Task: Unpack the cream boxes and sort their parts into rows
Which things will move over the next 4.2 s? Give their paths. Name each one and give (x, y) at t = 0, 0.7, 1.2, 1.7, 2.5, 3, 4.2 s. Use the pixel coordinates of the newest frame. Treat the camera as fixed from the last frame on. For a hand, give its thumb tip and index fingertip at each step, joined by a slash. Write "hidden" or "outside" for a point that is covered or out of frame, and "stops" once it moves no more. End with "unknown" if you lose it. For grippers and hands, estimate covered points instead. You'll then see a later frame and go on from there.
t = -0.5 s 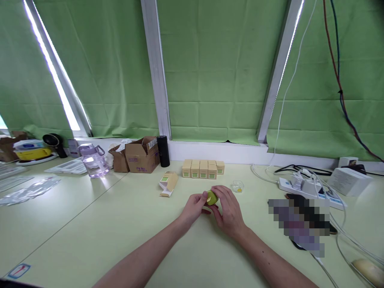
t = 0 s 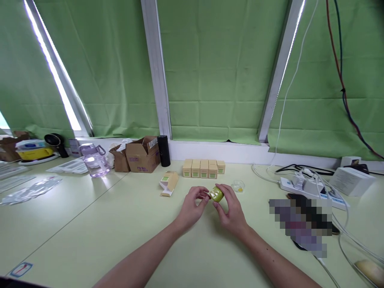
left hand: (210, 197)/(209, 193) (207, 199)/(209, 189) (207, 197)/(209, 194) (206, 197)/(208, 198) (209, 198)/(208, 199) (208, 200)/(207, 188) (213, 206)/(215, 196)
right hand: (217, 201)/(216, 186) (216, 201)/(215, 190) (215, 202)/(216, 191) (214, 203)/(214, 192) (214, 203)/(213, 192) (217, 200)/(217, 185) (220, 201)/(213, 201)

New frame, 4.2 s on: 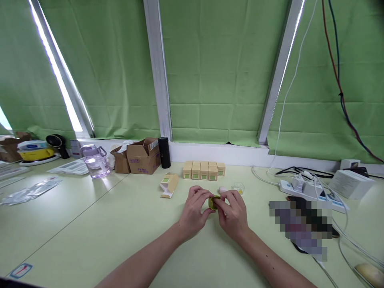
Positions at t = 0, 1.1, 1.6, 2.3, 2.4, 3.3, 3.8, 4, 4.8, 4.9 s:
green square jar shell: (214, 203) (213, 201) (213, 199) (201, 187) (199, 185) (196, 183) (195, 184) (195, 184) (193, 184) (192, 186)
tiny gold fitting: hidden hidden hidden (215, 194) (212, 192) (205, 190) stops
left hand: (213, 208)/(214, 198) (211, 205)/(212, 196) (210, 204)/(212, 195) (200, 193)/(199, 182) (197, 191)/(196, 180) (192, 181)/(196, 188) (191, 183)/(196, 189) (192, 183)/(196, 189) (189, 188)/(192, 192) (189, 188)/(191, 193)
right hand: (220, 203)/(213, 202) (219, 201)/(215, 205) (219, 202)/(215, 205) (220, 192)/(217, 195) (217, 191)/(214, 193) (211, 209)/(208, 211) (212, 210)/(209, 214) stops

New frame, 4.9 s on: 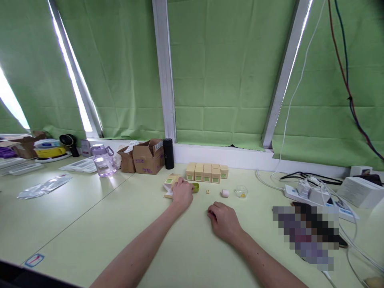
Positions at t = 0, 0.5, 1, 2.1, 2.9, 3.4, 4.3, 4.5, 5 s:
tan cream box with green label: (224, 172) (224, 172) (224, 172) (223, 170) (229, 167) (220, 206) (217, 205) stops
left hand: (191, 189)/(194, 194) (189, 190)/(193, 187) (201, 211)/(207, 206) (204, 212)/(207, 212) (204, 213)/(207, 212) (204, 213)/(208, 211) (204, 210)/(210, 196) (204, 210)/(210, 197) (203, 208)/(208, 205)
right hand: (213, 213)/(210, 216) (213, 213)/(210, 216) (216, 206)/(212, 208) (222, 173)/(224, 168) (233, 171)/(234, 161) (225, 210)/(224, 195) (222, 213)/(223, 195) (223, 213)/(223, 194) (226, 205)/(226, 198)

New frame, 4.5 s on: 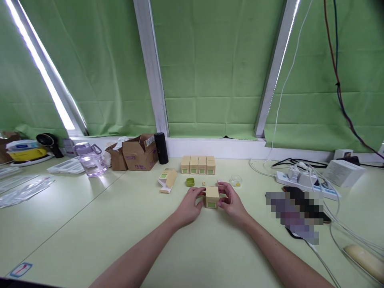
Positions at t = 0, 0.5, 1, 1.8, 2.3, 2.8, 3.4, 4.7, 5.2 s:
tan cream box with green label: (212, 197) (212, 197) (211, 195) (209, 193) (208, 189) (209, 194) (212, 196) (210, 193) (211, 192)
left hand: (200, 202)/(206, 189) (198, 200)/(204, 198) (198, 202)/(202, 188) (209, 201)/(204, 189) (199, 197)/(205, 193) (204, 200)/(206, 189) (209, 201)/(212, 194) (204, 201)/(209, 192) (206, 202)/(210, 186)
right hand: (219, 203)/(218, 185) (221, 196)/(221, 188) (223, 195)/(221, 187) (220, 192)/(217, 193) (220, 191)/(218, 191) (221, 196)/(220, 184) (218, 202)/(216, 185) (221, 204)/(208, 200) (225, 196)/(216, 188)

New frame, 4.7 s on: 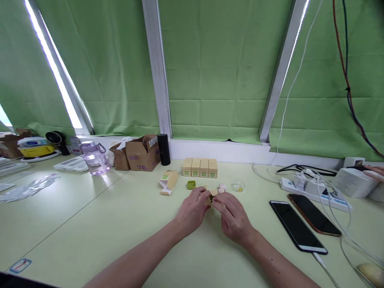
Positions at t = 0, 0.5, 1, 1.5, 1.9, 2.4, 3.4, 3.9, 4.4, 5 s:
tan cream box with green label: (212, 197) (212, 197) (211, 199) (211, 200) (211, 200) (210, 198) (200, 184) (200, 183) (201, 184) (208, 192)
green cream jar with clear lid: hidden hidden (211, 198) (214, 200) (215, 200) (217, 198) (222, 204) stops
left hand: (205, 205)/(211, 196) (207, 206)/(212, 190) (204, 207)/(210, 188) (209, 209)/(213, 190) (210, 208)/(214, 192) (206, 206)/(211, 189) (199, 187)/(192, 177) (194, 183)/(195, 181) (195, 183)/(198, 183) (201, 189)/(205, 189)
right hand: (223, 209)/(209, 204) (227, 201)/(217, 192) (223, 202)/(216, 198) (220, 201)/(219, 204) (220, 199)/(220, 204) (223, 194)/(223, 199) (225, 193)/(226, 198) (224, 194)/(223, 199) (224, 197)/(223, 194) (212, 203)/(212, 195)

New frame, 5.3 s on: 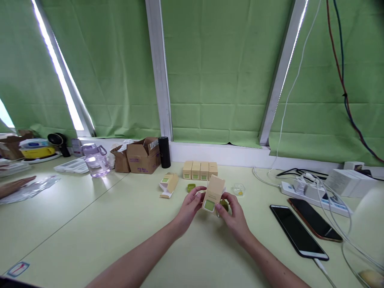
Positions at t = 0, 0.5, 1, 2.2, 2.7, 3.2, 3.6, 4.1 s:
left hand: (202, 193)/(205, 190) (212, 207)/(211, 188) (212, 205)/(210, 189) (212, 207)/(210, 190) (211, 208)/(210, 190) (209, 212)/(210, 189) (212, 204)/(211, 189) (213, 207)/(212, 189)

